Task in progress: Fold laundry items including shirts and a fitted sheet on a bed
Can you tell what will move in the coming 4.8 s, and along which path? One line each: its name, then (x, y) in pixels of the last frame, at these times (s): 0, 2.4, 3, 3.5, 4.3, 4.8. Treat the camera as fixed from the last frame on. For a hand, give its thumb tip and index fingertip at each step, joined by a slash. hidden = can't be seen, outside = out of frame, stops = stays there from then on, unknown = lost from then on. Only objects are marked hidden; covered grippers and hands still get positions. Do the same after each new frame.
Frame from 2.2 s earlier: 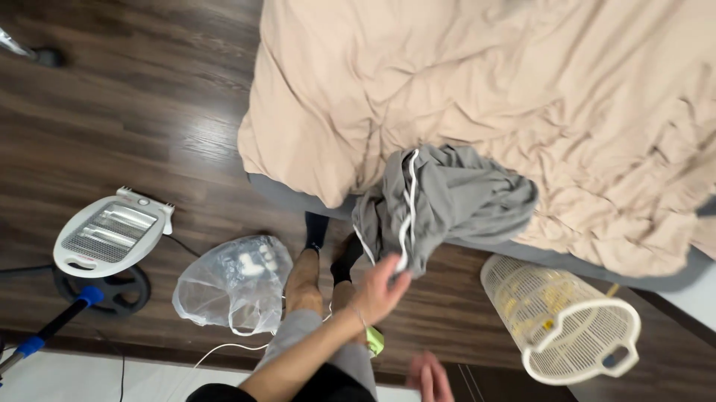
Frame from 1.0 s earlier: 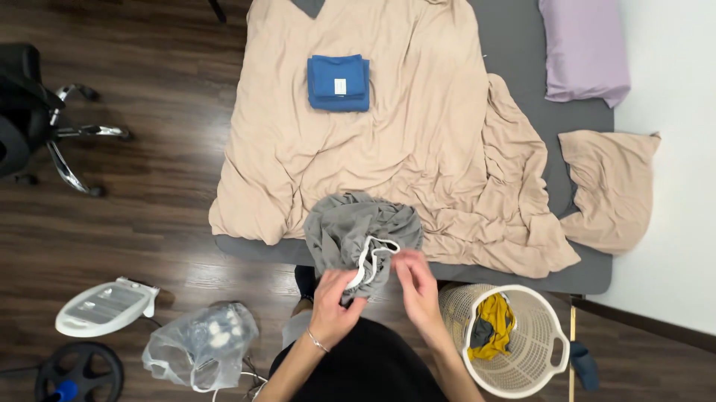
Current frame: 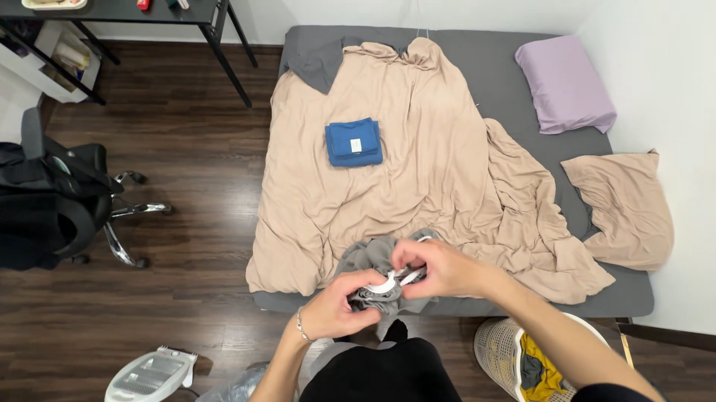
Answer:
gray fitted sheet with white elastic: (386, 271) (516, 287) (410, 294) (461, 254) (500, 263) (548, 283)
left hand: (375, 310)/(388, 293) (348, 200)/(353, 196) (456, 259)/(517, 238) (419, 247)/(441, 195) (409, 253)/(432, 234) (360, 275)/(338, 268)

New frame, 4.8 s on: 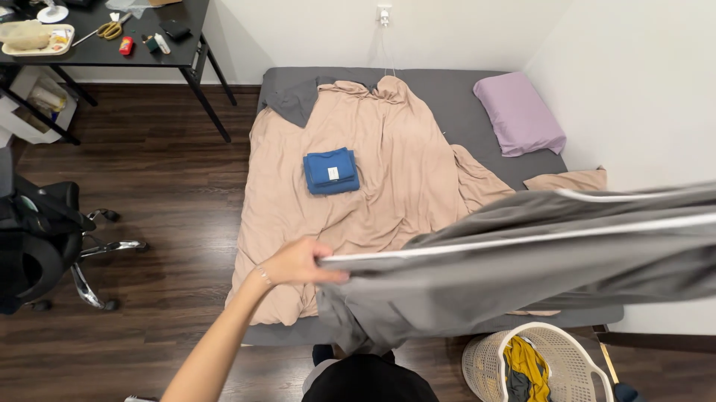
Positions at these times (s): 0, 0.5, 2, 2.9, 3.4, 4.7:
gray fitted sheet with white elastic: (509, 268) (476, 264) (433, 228) (419, 254) (508, 245) (434, 167)
left hand: (342, 277)/(321, 272) (304, 192)/(293, 180) (354, 177)/(370, 139) (338, 293)/(323, 285) (296, 302)/(298, 297) (500, 24)/(513, 47)

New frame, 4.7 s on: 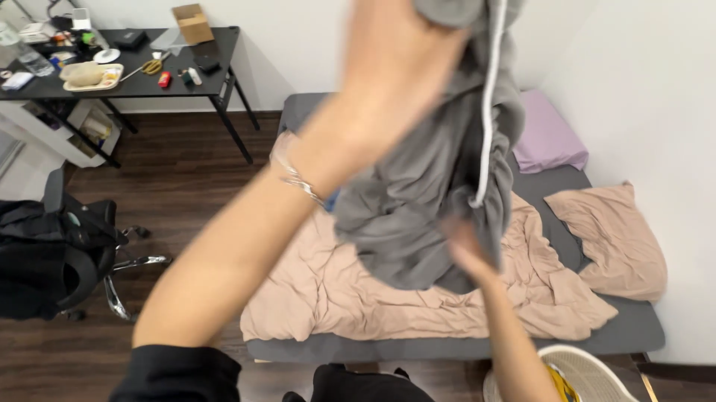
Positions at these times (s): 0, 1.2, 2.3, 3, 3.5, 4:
gray fitted sheet with white elastic: (436, 179) (403, 295) (371, 305) (371, 310) stops
left hand: (466, 45)/(478, 63) (249, 233)/(255, 226) (246, 298)/(237, 298) (337, 325)/(326, 307) (349, 339)/(351, 347) (364, 356)/(360, 342)
right hand: (424, 229)/(418, 228) (528, 299)/(530, 305) (470, 295)/(473, 291) (408, 288)/(416, 304) (371, 324)/(379, 343) (370, 350)/(376, 361)

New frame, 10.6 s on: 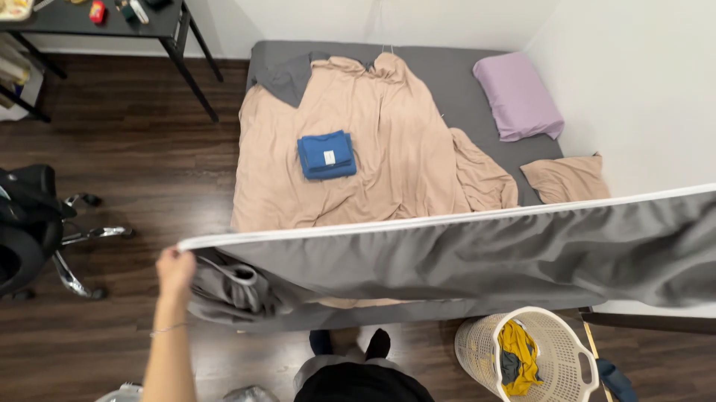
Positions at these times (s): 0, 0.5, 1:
gray fitted sheet with white elastic: (459, 257) (382, 227) (363, 182)
left hand: (186, 254)/(186, 247) (167, 219)/(171, 210) (178, 151)/(174, 144)

